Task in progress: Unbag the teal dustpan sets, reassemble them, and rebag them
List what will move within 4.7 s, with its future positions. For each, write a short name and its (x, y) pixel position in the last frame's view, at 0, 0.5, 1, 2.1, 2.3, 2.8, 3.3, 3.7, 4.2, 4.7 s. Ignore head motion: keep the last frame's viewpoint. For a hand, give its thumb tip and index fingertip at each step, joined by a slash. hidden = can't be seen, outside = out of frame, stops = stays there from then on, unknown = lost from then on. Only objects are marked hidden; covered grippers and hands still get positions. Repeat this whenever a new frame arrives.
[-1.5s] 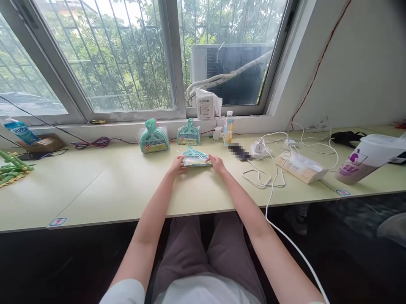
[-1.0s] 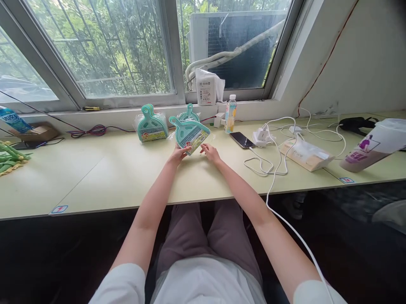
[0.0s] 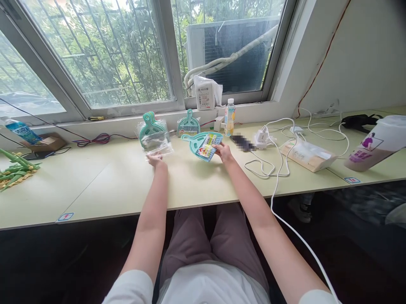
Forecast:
teal dustpan: (204, 144) (199, 147) hidden (196, 154) (187, 157) (188, 160) (187, 160) (194, 157) (193, 159) (207, 163)
small teal hand brush: (204, 145) (199, 148) hidden hidden (217, 153) (219, 160) (226, 157) (231, 157) (208, 157) (208, 158)
yellow printed label card: (209, 147) (205, 149) (197, 159) (248, 146) stops
clear plastic bag: (157, 144) (127, 166) stops
left hand: (158, 144)/(164, 146) (184, 143)/(187, 146) unknown
right hand: (212, 146)/(214, 142) (209, 149)/(210, 145) (201, 157)/(202, 160) unknown

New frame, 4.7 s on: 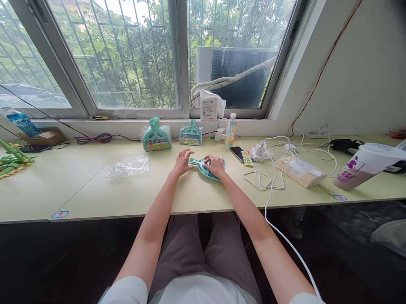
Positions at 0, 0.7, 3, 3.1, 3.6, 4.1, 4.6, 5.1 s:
teal dustpan: (209, 171) (212, 170) (195, 156) (197, 155) (201, 155) (200, 149) (210, 150) (210, 151)
small teal hand brush: (210, 166) (212, 166) (195, 157) (196, 156) (201, 156) (200, 150) (210, 151) (210, 152)
yellow printed label card: (247, 158) (247, 158) (198, 164) (199, 162) (202, 161) (203, 157) (213, 156) (213, 157)
clear plastic bag: (129, 168) (129, 168) (129, 168) (129, 168) (129, 168) (129, 168) (132, 167) (184, 160)
left hand: (193, 167)/(195, 155) (193, 166)/(199, 166) (191, 150)/(192, 153) (193, 152)/(194, 155) (199, 162)/(198, 156) (199, 156)/(196, 152) (158, 162)/(157, 157) (188, 158)/(186, 160)
right hand: (205, 165)/(205, 160) (205, 166)/(203, 162) (205, 165)/(202, 164) (211, 162)/(208, 161) (212, 157)/(212, 151) (202, 158)/(203, 157) (213, 156)/(213, 153) (213, 157)/(213, 155)

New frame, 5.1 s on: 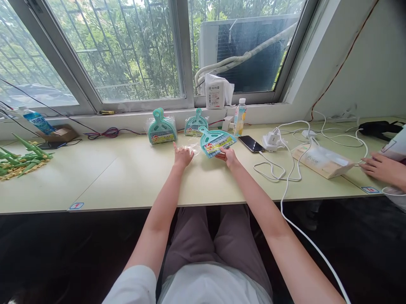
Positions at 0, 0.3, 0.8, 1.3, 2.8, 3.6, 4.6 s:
teal dustpan: (216, 141) (208, 149) (208, 150) (212, 140) (214, 139) (209, 137) (215, 131)
small teal hand brush: (216, 142) (209, 149) (209, 150) (212, 141) (214, 141) (209, 139) (215, 133)
yellow printed label card: (219, 147) (213, 151) (214, 152) (216, 146) (215, 149) (211, 147) (218, 140)
clear plastic bag: (189, 151) (182, 147) (183, 139) (193, 127) (212, 135) (208, 135) (215, 133)
left hand: (193, 149)/(191, 152) (184, 153)/(186, 153) (183, 145)/(186, 143) (181, 135)/(176, 134) (211, 154)/(211, 146) (207, 150)/(208, 144) (207, 151)/(218, 152)
right hand: (220, 147)/(220, 146) (215, 153)/(214, 151) (215, 154)/(215, 151) (216, 147)/(216, 145) (225, 142)/(224, 144) (219, 142)/(219, 141) (218, 143)/(219, 140)

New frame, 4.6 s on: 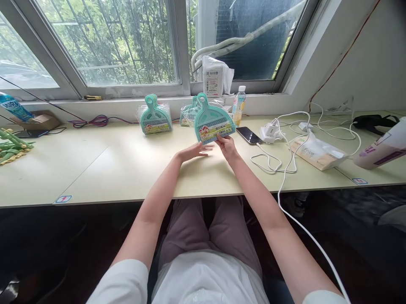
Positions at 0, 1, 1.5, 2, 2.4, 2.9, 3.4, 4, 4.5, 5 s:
teal dustpan: (213, 122) (209, 129) (202, 133) (207, 137) (215, 131) (200, 132) (164, 129) (153, 122) stops
small teal hand brush: (213, 123) (209, 129) (202, 134) (207, 138) (215, 132) (200, 133) (164, 130) (153, 123) stops
yellow printed label card: (216, 131) (211, 135) (202, 141) (208, 144) (215, 139) (200, 140) (165, 136) (154, 129) stops
clear plastic bag: (213, 122) (209, 130) (202, 135) (207, 138) (215, 132) (200, 133) (164, 130) (153, 123) stops
teal dustpan: (190, 114) (190, 114) (190, 114) (190, 114) (190, 114) (190, 114) (190, 114) (190, 114) (190, 116) (194, 128)
small teal hand brush: (190, 115) (190, 115) (190, 115) (190, 115) (190, 115) (190, 115) (190, 115) (190, 115) (190, 117) (194, 129)
yellow printed label card: (188, 122) (188, 122) (188, 122) (188, 122) (188, 122) (188, 122) (188, 122) (188, 122) (187, 122) (194, 134)
clear plastic bag: (189, 116) (189, 116) (189, 116) (189, 116) (189, 116) (189, 116) (189, 116) (189, 116) (189, 117) (194, 130)
left hand: (204, 142)/(215, 144) (202, 139)/(201, 134) (192, 142)/(195, 139) (200, 144)/(202, 143) (208, 150)/(198, 128) (186, 140)/(186, 137) (153, 138)/(150, 137) (156, 141)/(158, 134) (156, 139)/(157, 133) (156, 136)/(159, 134)

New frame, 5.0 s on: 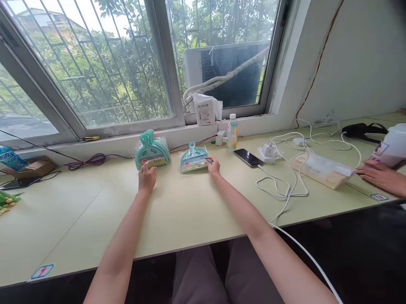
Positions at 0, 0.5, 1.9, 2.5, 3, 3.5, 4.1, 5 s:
teal dustpan: (194, 159) (203, 172) (199, 169) (198, 176) (216, 157) (200, 165) (200, 172) (208, 181)
small teal hand brush: (194, 160) (203, 173) (199, 169) (200, 176) (216, 158) (200, 166) (199, 174) (207, 178)
yellow printed label card: (195, 165) (207, 181) (205, 173) (206, 176) (219, 161) (206, 169) (259, 164) (259, 164)
clear plastic bag: (194, 160) (203, 174) (195, 161) (178, 164) (119, 188) (122, 195) stops
left hand: (156, 170)/(159, 168) (192, 168)/(192, 166) (179, 163)/(182, 166) (181, 166)/(181, 170) (128, 185)/(105, 198) (190, 164)/(189, 163) (187, 165)/(190, 166) (198, 166)/(203, 170)
right hand: (208, 161)/(205, 159) (219, 169)/(212, 163) (208, 167)/(212, 163) (208, 171)/(208, 165) (223, 160)/(227, 158) (211, 165)/(212, 163) (226, 156)/(220, 163) (212, 162)/(210, 169)

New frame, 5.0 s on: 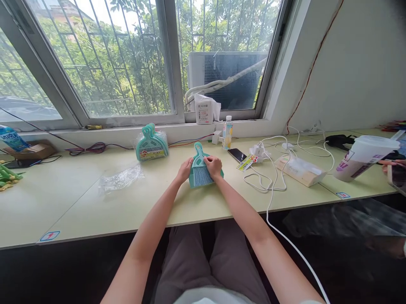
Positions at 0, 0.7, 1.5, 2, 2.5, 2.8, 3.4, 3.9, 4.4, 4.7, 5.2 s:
teal dustpan: (201, 171) (185, 170) (186, 172) (185, 172) (186, 172) (186, 172) (204, 181) (209, 180) (211, 177) stops
small teal hand brush: (200, 170) (214, 171) (217, 173) (217, 173) (217, 173) (218, 173) (208, 172) (209, 176) stops
left hand: (193, 158)/(198, 163) (173, 165)/(173, 170) (172, 165)/(174, 166) (172, 165)/(174, 165) (172, 165)/(174, 166) (175, 166)/(175, 167) (193, 170)/(192, 176) (190, 174)/(193, 167) (188, 173)/(195, 169) (189, 172)/(193, 169) (190, 170)/(193, 163)
right hand: (206, 157)/(203, 163) (218, 157)/(216, 163) (219, 161)/(217, 160) (218, 161)/(216, 161) (218, 162)/(216, 163) (213, 167)/(217, 166) (203, 168)/(205, 167) (201, 173)/(202, 171) stops

